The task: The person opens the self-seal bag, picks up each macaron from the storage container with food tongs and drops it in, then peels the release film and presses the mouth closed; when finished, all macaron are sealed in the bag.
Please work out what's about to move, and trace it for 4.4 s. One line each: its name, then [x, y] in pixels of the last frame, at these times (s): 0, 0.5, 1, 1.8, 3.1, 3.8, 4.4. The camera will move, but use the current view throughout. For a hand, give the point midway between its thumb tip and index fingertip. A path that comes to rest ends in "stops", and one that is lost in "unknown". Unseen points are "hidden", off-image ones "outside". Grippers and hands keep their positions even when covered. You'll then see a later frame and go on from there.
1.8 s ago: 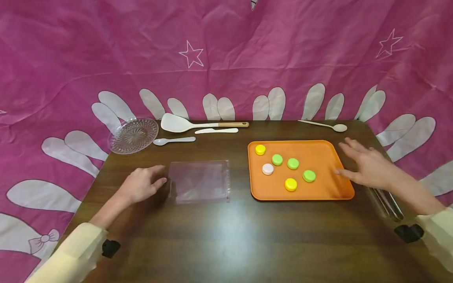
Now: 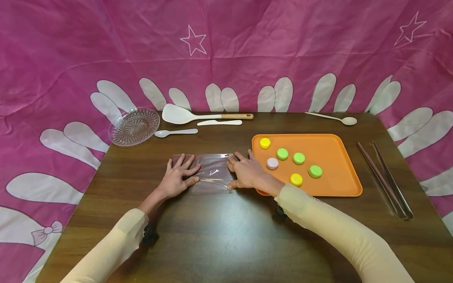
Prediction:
left hand: [197, 172] [195, 174] [192, 174] [189, 169] stops

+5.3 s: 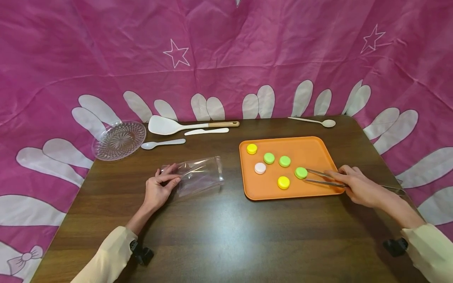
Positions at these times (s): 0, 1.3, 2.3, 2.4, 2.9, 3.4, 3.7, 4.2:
metal food tongs: [343, 181] [338, 175] [280, 167] [273, 167] [245, 167] [244, 167] [246, 164] [249, 162]
green macaron: [301, 173] [297, 169] [241, 169] [233, 170] [208, 172] [208, 172] [210, 169] [213, 170]
right hand: [333, 180] [330, 176] [270, 168] [263, 169] [238, 168] [237, 167] [240, 165] [242, 165]

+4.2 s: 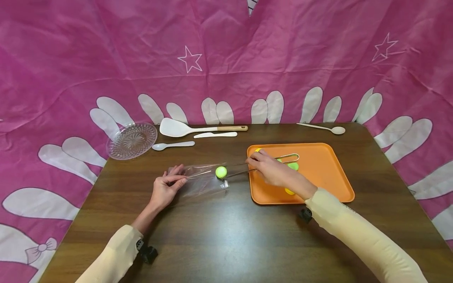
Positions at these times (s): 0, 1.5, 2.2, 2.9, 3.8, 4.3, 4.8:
metal food tongs: [257, 165] [232, 174] [224, 176] [224, 175] [257, 172] [312, 167] [342, 173]
green macaron: [221, 172] [196, 174] [191, 173] stops
left hand: [183, 180] [191, 178] stops
right hand: [250, 168] [223, 176] [216, 177] [214, 175] [251, 173] [303, 168] [335, 174]

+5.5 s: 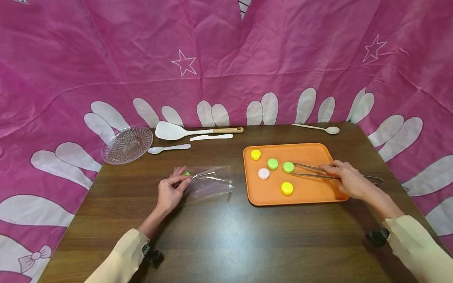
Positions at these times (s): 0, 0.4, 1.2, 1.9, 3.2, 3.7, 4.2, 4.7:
metal food tongs: [334, 173] [332, 172] [331, 173] [326, 171] [259, 174] [238, 178] [227, 180] [224, 178]
green macaron: [288, 167] [287, 167] [288, 166] [281, 165] [221, 177] [201, 182] [189, 187] [188, 188]
right hand: [325, 175] [322, 175] [321, 175] [317, 172] [253, 176] [233, 178] [220, 181] [216, 181]

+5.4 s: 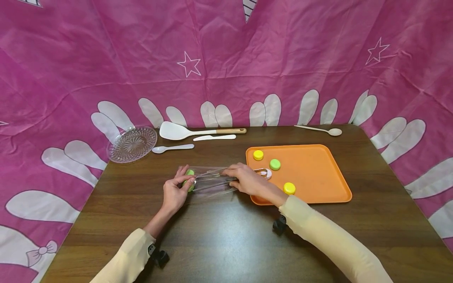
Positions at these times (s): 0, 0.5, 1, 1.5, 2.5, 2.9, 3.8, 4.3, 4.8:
metal food tongs: [229, 178] [247, 175] [291, 165] [319, 167] stops
right hand: [223, 179] [243, 176] [282, 167] [309, 168] [308, 170] stops

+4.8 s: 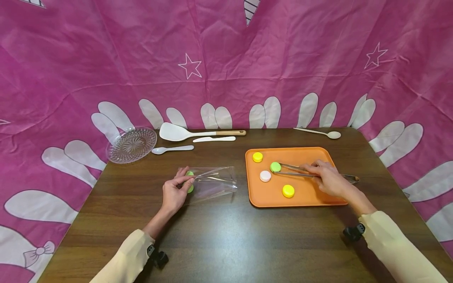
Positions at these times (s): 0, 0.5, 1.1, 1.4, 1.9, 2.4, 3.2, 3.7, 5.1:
metal food tongs: [316, 173] [316, 174] [316, 174] [317, 175] [317, 174] [318, 174] [296, 175] [275, 177] [232, 185]
green macaron: [275, 167] [275, 167] [275, 167] [276, 167] [276, 167] [275, 166] [254, 172] [234, 178] [193, 195]
right hand: [306, 173] [307, 174] [308, 174] [308, 175] [309, 175] [310, 174] [289, 175] [268, 178] [227, 187]

